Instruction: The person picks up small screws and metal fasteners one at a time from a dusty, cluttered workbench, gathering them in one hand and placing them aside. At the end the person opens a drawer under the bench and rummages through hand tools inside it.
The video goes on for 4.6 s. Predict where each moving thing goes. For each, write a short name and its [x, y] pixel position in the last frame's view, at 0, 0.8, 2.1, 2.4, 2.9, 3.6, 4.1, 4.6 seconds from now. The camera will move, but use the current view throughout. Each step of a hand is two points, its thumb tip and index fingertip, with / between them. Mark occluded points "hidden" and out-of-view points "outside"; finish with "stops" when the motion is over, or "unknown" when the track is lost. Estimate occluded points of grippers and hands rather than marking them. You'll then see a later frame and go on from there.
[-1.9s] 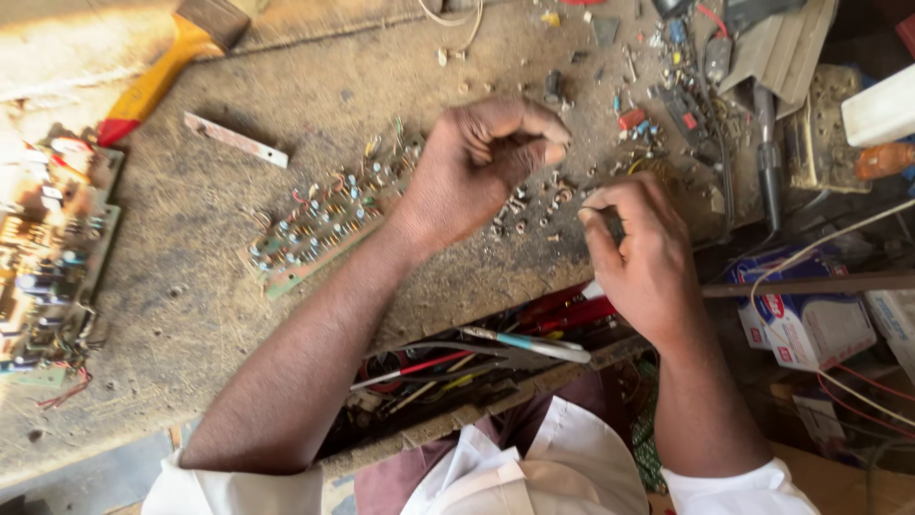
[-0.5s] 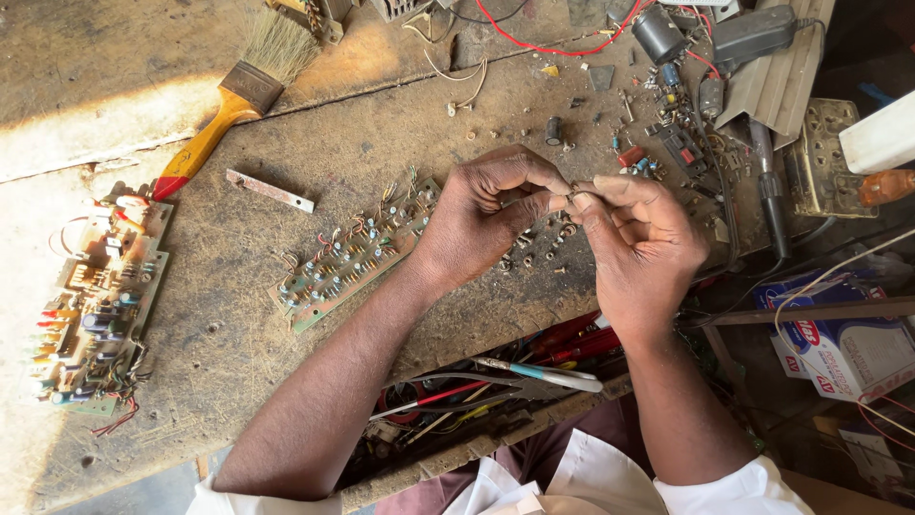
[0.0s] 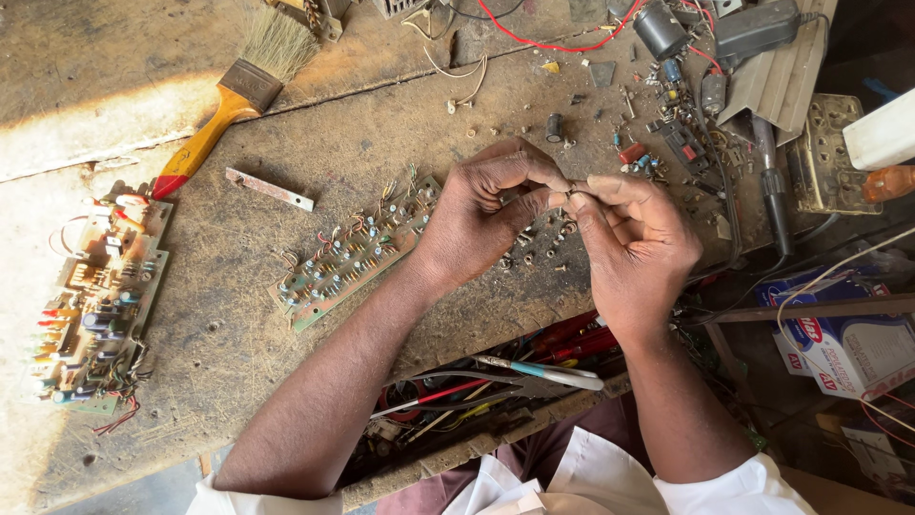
small metal nut: [566, 190] [581, 187] [568, 198] [565, 198] [567, 201] [562, 205] [555, 205] [570, 206]
small silver screw: hidden hidden [583, 170] [570, 195] [572, 199] [566, 203] [559, 203] [573, 202]
left hand: [560, 199]/[566, 188] [571, 193]/[580, 185] [563, 204]/[567, 194] [557, 205]/[564, 196] [560, 207]/[567, 197] [558, 211]/[560, 201] [549, 211]/[551, 201] [561, 207]/[564, 199]
right hand: [581, 199]/[596, 182] [630, 179]/[630, 165] [586, 173]/[587, 169] [576, 197]/[576, 192] [576, 203]/[574, 198] [574, 200]/[579, 211] [567, 199]/[569, 216] [582, 198]/[586, 210]

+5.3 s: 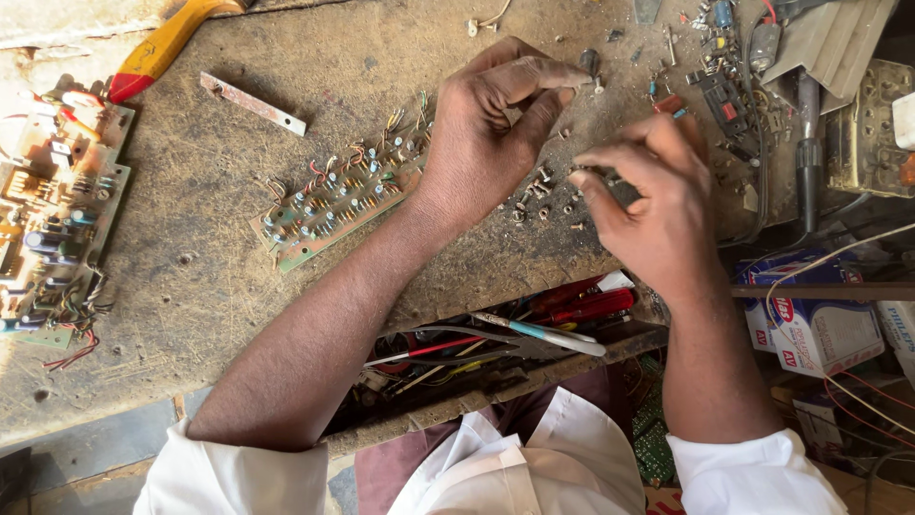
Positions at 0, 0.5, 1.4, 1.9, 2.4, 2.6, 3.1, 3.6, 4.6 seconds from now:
left hand: [563, 94]/[583, 74] [530, 70]/[534, 59] [550, 194]/[567, 161] [532, 151]/[528, 115] [521, 195]/[526, 132] [515, 160]/[530, 109] [461, 79]/[444, 36] [394, 87]/[402, 71] [470, 32]/outside
right hand: [578, 174]/[587, 160] [661, 142]/[665, 152] [692, 138]/[705, 118] [668, 139]/[674, 124] [675, 150]/[675, 125] [672, 147]/[676, 124] [664, 118]/[679, 97] [662, 125]/[673, 109] [610, 129]/[611, 107]

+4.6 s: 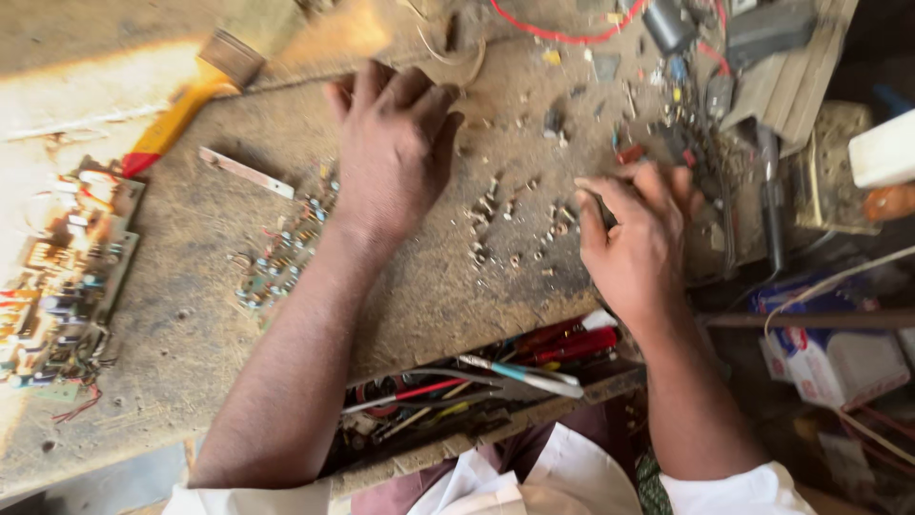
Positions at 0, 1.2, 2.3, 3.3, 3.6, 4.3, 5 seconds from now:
long metal screw: hidden [533, 152] [559, 186] [561, 188] [561, 190] [562, 192] [572, 194]
left hand: [451, 120]/[452, 89] [522, 156]/[535, 147] [536, 173]/[555, 159] [540, 189]/[556, 179] [539, 192]/[555, 182] [539, 200]/[556, 189] [548, 193]/[558, 182]
right hand: [584, 195]/[583, 178] [534, 160]/[543, 140] [571, 200]/[575, 182] [566, 198]/[574, 183] [566, 202]/[569, 185] [569, 199]/[565, 197] [582, 203]/[589, 182]

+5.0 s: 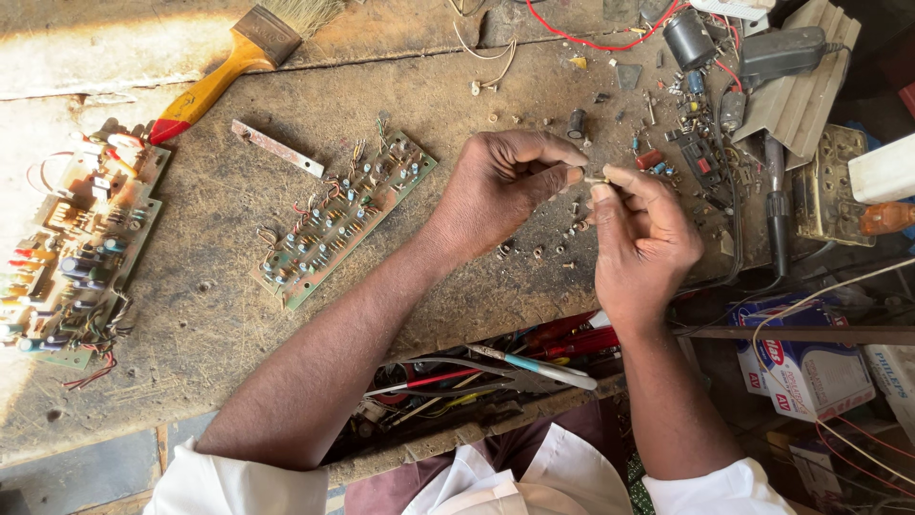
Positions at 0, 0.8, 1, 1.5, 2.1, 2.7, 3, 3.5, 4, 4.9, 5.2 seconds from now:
long metal screw: [595, 180] [588, 180] [588, 182] [590, 184] [590, 180] [592, 179] [588, 159] hidden hidden hidden hidden
short metal bolt: hidden hidden hidden hidden hidden hidden hidden hidden hidden [615, 210] [630, 176]
left hand: [572, 178]/[583, 168] [568, 183]/[592, 168] [568, 190]/[593, 174] [570, 192]/[586, 177] [567, 186]/[587, 172] [577, 186]/[589, 172] [574, 166]/[584, 157] [524, 119]/[524, 104] [477, 77]/[464, 48] [505, 106]/[507, 104] [588, 176]/[598, 156]
right hand: [603, 189]/[612, 169] [591, 193]/[599, 180] [594, 190]/[601, 178] [603, 184]/[595, 197] [615, 177]/[605, 197] [608, 172]/[605, 198] [638, 161]/[633, 177] [617, 192]/[620, 169] [606, 136]/[606, 128] [625, 216]/[621, 203] [646, 180]/[639, 169]

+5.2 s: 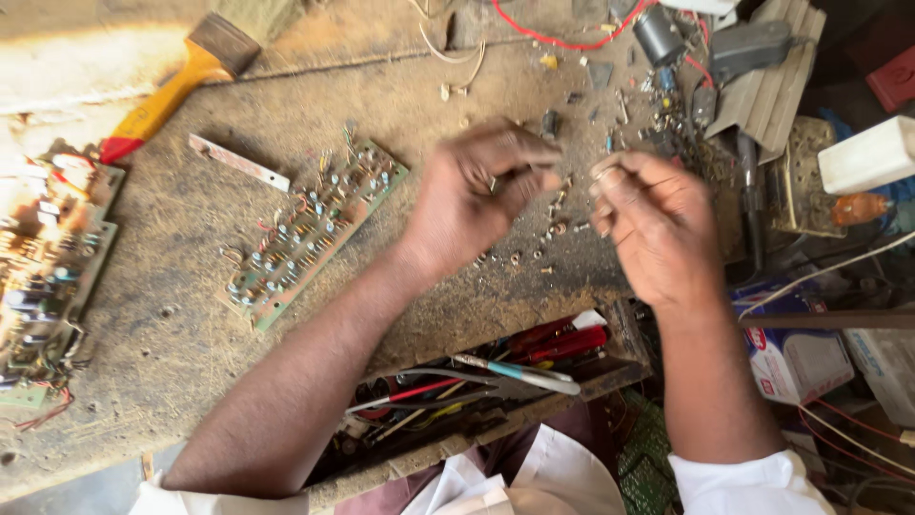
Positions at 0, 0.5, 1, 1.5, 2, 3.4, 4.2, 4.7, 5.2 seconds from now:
short metal bolt: [596, 175] [558, 171] [557, 168] [557, 170] [566, 174] [565, 178] [563, 181] [561, 180] [562, 187]
left hand: [553, 177]/[561, 157] [534, 186]/[551, 160] [535, 162]/[548, 152] [541, 165]/[555, 161] [548, 183]/[560, 171] [546, 187]/[555, 167] [540, 187]/[556, 158] [539, 189]/[556, 161] [528, 202]/[559, 166]
right hand: [612, 179]/[605, 168] [569, 178]/[558, 169] [571, 182]/[571, 161] [563, 185]/[569, 168] [575, 179]/[575, 164] [574, 181]/[573, 178] [565, 190]/[575, 173] [566, 188]/[569, 175] [576, 183]/[564, 198]

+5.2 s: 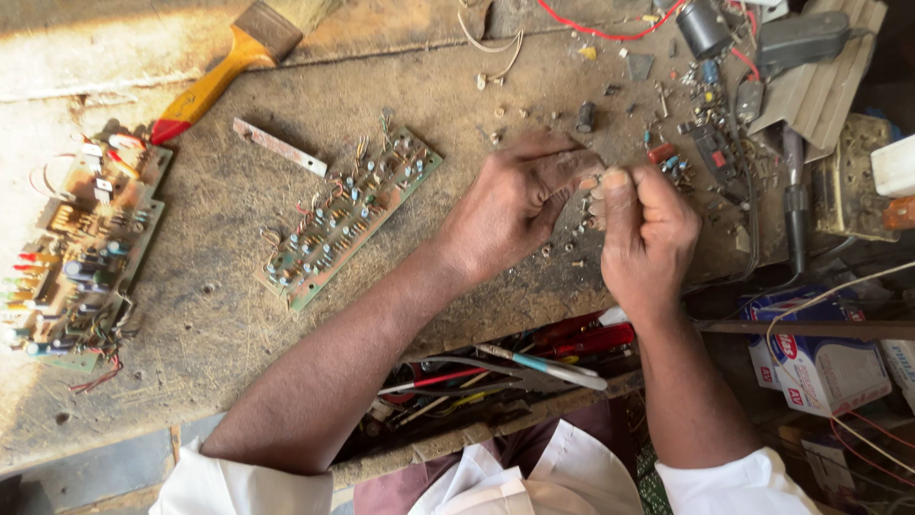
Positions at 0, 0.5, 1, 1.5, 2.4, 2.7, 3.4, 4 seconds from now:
left hand: [563, 193]/[598, 156] [567, 190]/[601, 151] [567, 193]/[600, 152] [579, 187]/[604, 147] [579, 141]/[601, 127] [493, 79]/[491, 64] [432, 40]/[448, 54] [436, 47]/[434, 105]
right hand: [613, 174]/[599, 190] [618, 163]/[603, 201] [624, 161]/[598, 196] [631, 163]/[613, 200] [647, 155]/[657, 159] [653, 177]/[655, 159] [611, 189]/[610, 177] [569, 197]/[559, 183]

